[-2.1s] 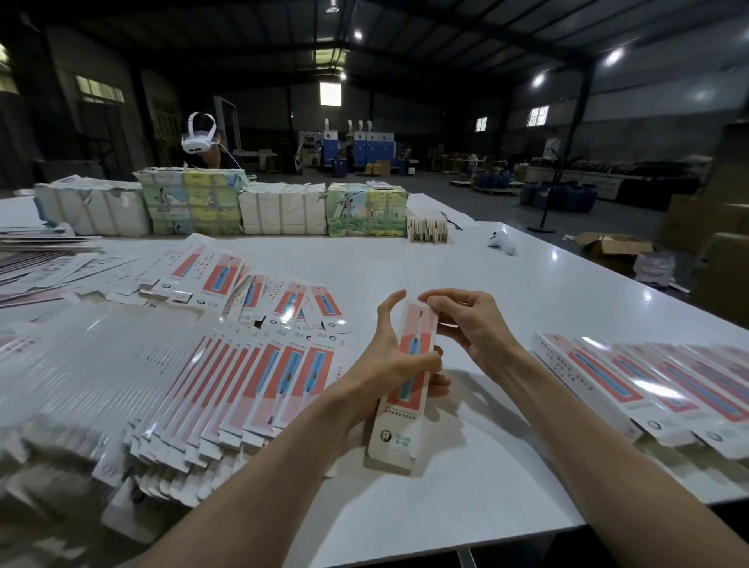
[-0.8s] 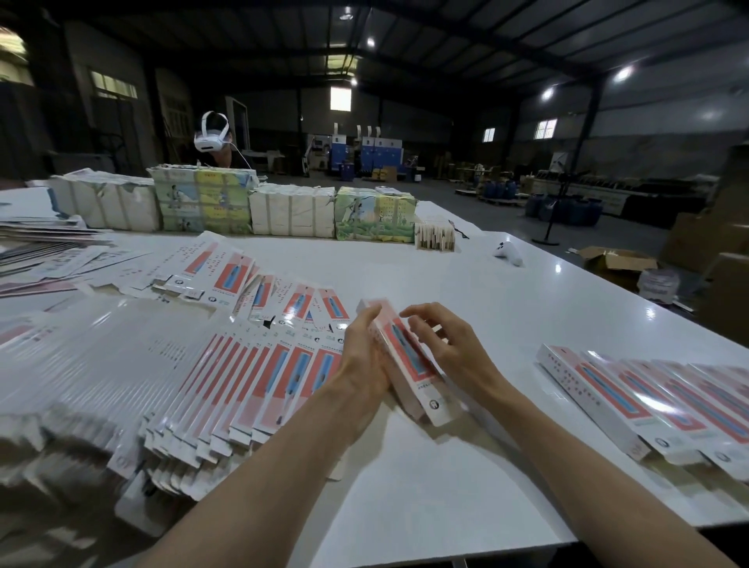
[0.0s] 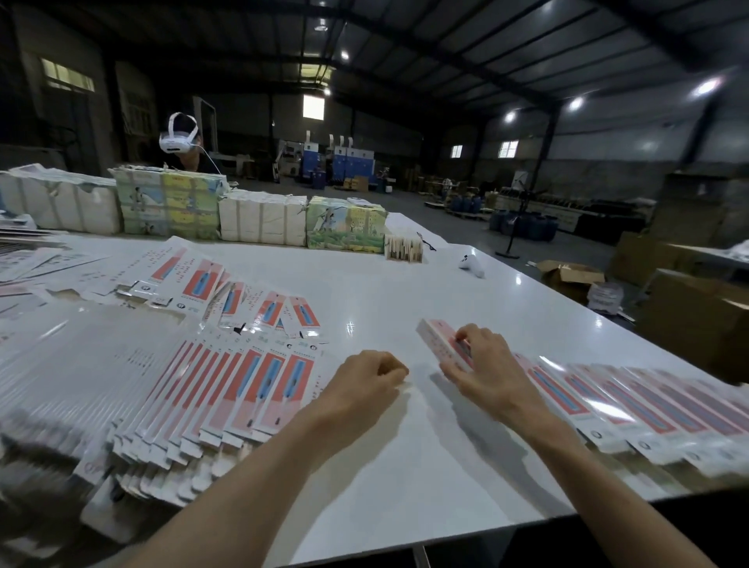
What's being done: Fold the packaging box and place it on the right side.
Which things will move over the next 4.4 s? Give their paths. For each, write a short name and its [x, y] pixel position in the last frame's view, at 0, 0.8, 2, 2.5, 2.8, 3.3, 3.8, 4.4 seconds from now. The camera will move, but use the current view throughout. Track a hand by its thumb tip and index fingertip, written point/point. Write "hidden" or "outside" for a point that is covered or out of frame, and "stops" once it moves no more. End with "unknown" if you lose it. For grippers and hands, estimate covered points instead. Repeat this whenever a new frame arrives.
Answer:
white and pink packaging box: [465, 361] [559, 398] stops
white and pink packaging box: [293, 383] [293, 383] [315, 384] [369, 333] [366, 324] [378, 371] [381, 375] [387, 366]
left hand: [402, 370]/[410, 377] [398, 375]/[405, 380] [329, 394]/[313, 365] [351, 293]/[315, 245] [367, 305]/[359, 314] [372, 313]/[392, 342] [390, 316]/[407, 360] [373, 319]/[388, 333]
right hand: [440, 361]/[453, 345] [429, 335]/[435, 329] [412, 347]/[401, 348] [412, 327]/[406, 333] [397, 329]/[399, 333] [404, 315]/[400, 301] [410, 315]/[401, 323] [400, 316]/[402, 306]

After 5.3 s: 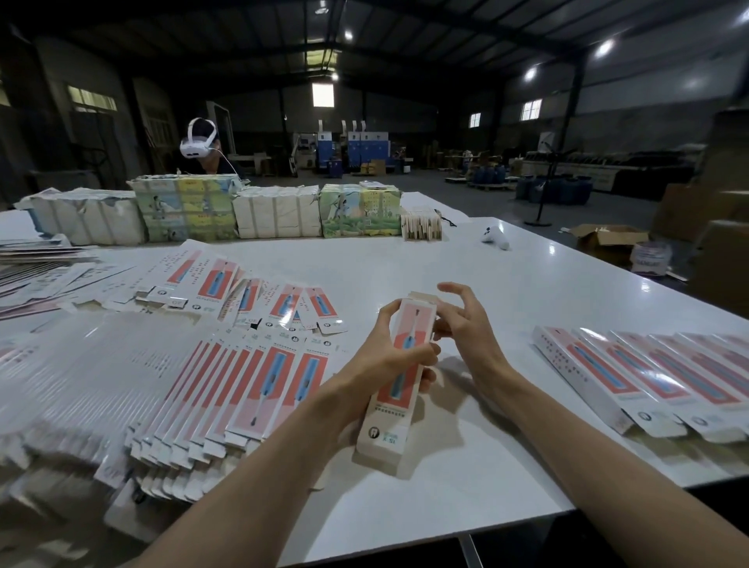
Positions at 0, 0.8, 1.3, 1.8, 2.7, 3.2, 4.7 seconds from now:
white and pink packaging box: [399, 379] [400, 383] [397, 376] [391, 377] [395, 314] [461, 328] [630, 374]
left hand: [439, 352]/[410, 302] [439, 360]/[405, 294] [432, 352]/[403, 297] [429, 348]/[399, 301] [378, 303]/[369, 310] [435, 328]/[430, 318] [396, 329]/[412, 325]
right hand: [436, 296]/[432, 291] [433, 305]/[421, 304] [420, 307]/[418, 294] [416, 309]/[415, 309] [425, 312]/[438, 305] [470, 354]/[447, 312] [502, 349]/[489, 354]

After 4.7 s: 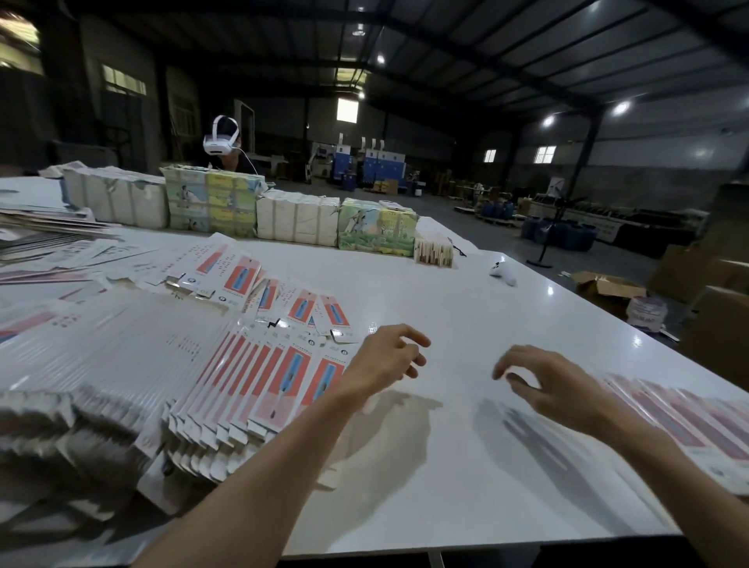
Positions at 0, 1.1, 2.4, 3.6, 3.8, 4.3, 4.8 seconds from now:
white and pink packaging box: [322, 385] [354, 366] [405, 366] [395, 365] [405, 367] [416, 379] [405, 389]
left hand: [411, 346]/[426, 345] [361, 388]/[347, 359] [389, 315]/[415, 340] [397, 317]/[416, 344] [387, 317]/[385, 312] [438, 349]/[406, 311] [441, 370]/[416, 323]
right hand: [508, 380]/[496, 383] [406, 347]/[405, 317] [438, 312]/[441, 306] [415, 322]/[417, 309] [420, 319]/[422, 308] [422, 324]/[417, 318] [438, 321]/[431, 319]

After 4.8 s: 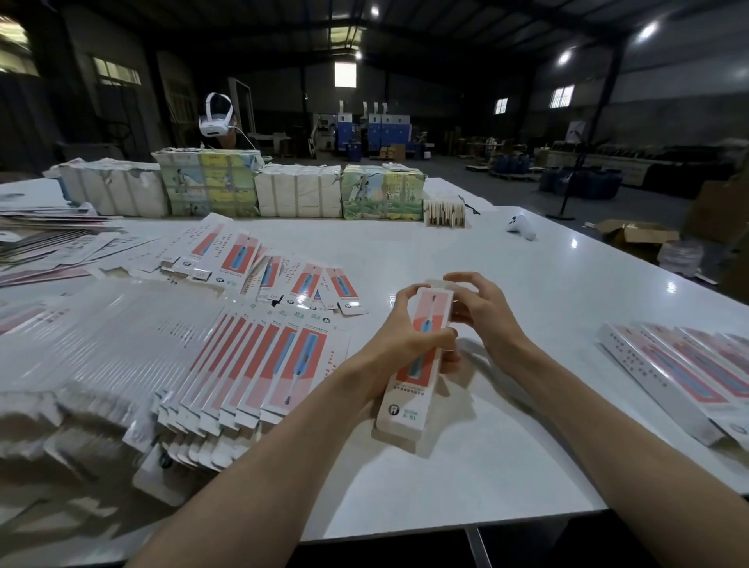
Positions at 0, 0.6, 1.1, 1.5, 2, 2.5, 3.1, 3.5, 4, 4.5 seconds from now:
white and pink packaging box: [418, 360] [417, 359] [416, 361] [409, 353] [421, 351] [449, 337] [635, 370] [643, 375] stops
white and pink packaging box: [303, 357] [303, 357] [303, 357] [303, 357] [303, 357] [303, 357] [303, 357] [303, 357] [319, 405] [358, 353]
left hand: [455, 336]/[425, 288] [452, 340]/[425, 285] [454, 341]/[428, 271] [440, 332]/[412, 280] [443, 309]/[408, 287] [421, 277]/[444, 301] [449, 345]/[467, 346] [419, 300]/[432, 297] [358, 386]/[309, 347] [380, 365]/[371, 340]
right hand: [450, 284]/[442, 282] [445, 283]/[434, 287] [449, 283]/[435, 285] [428, 293]/[421, 284] [435, 290]/[426, 282] [423, 321]/[434, 302] [603, 353]/[613, 336] [464, 304]/[458, 300] [440, 326]/[428, 323] [437, 289]/[435, 276]

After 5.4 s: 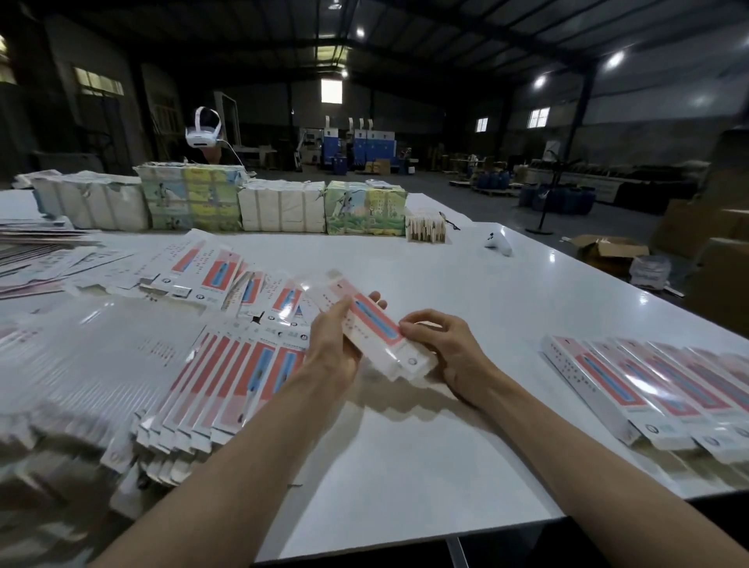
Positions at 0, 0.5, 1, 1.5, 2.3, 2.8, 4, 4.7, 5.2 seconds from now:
white and pink packaging box: [369, 327] [394, 374] [389, 375] [381, 360] [386, 373] [392, 381] [388, 377] [394, 361] [399, 354]
left hand: [356, 300]/[358, 298] [379, 307]/[401, 341] [393, 304]/[418, 345] [374, 300]/[404, 331] [420, 351]/[389, 301] [431, 364]/[411, 313] [422, 356]/[395, 297] [401, 319]/[388, 324] [375, 294]/[393, 312]
right hand: [400, 325]/[400, 327] [410, 312]/[404, 302] [409, 309]/[409, 311] [402, 309]/[406, 295] [406, 315]/[404, 309] [427, 307]/[420, 305] [412, 313]/[405, 302] [414, 307]/[414, 295] [372, 353]/[387, 329]

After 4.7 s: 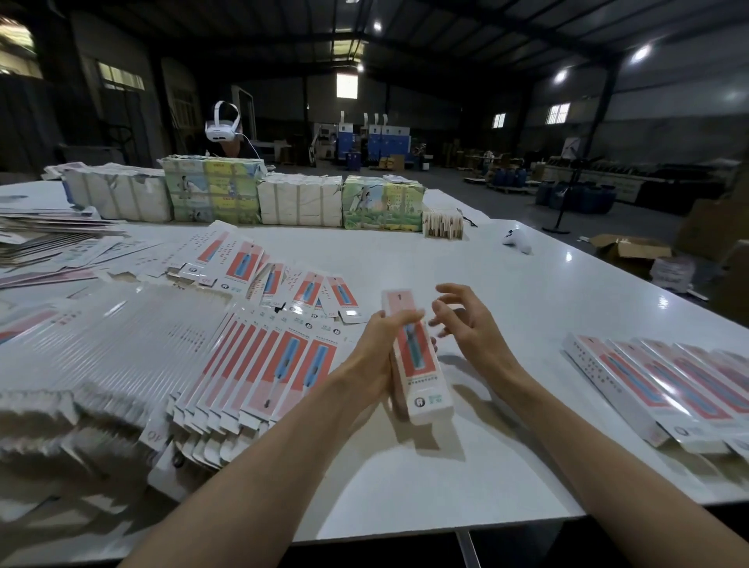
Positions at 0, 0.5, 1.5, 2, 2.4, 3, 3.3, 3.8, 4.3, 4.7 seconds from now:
white and pink packaging box: [414, 355] [421, 348] [621, 385] stops
white and pink packaging box: [314, 368] [314, 368] [314, 368] [314, 368] [350, 397] [381, 364] [434, 354] [445, 300] [422, 349] [438, 362]
left hand: [423, 313]/[409, 318] [397, 287]/[414, 306] [437, 358]/[454, 364] [373, 357]/[327, 354] [360, 381]/[318, 361] [357, 375]/[338, 350] [397, 371]/[401, 333] [421, 284]/[396, 283] [420, 313]/[429, 328] [411, 302]/[437, 335]
right hand: [436, 302]/[435, 289] [395, 345]/[408, 323] [493, 321]/[495, 312] [445, 339]/[438, 335] [445, 337]/[437, 337] [444, 330]/[435, 329] [415, 334]/[406, 331] [438, 305]/[426, 317] [443, 306]/[444, 292] [440, 305]/[438, 307]

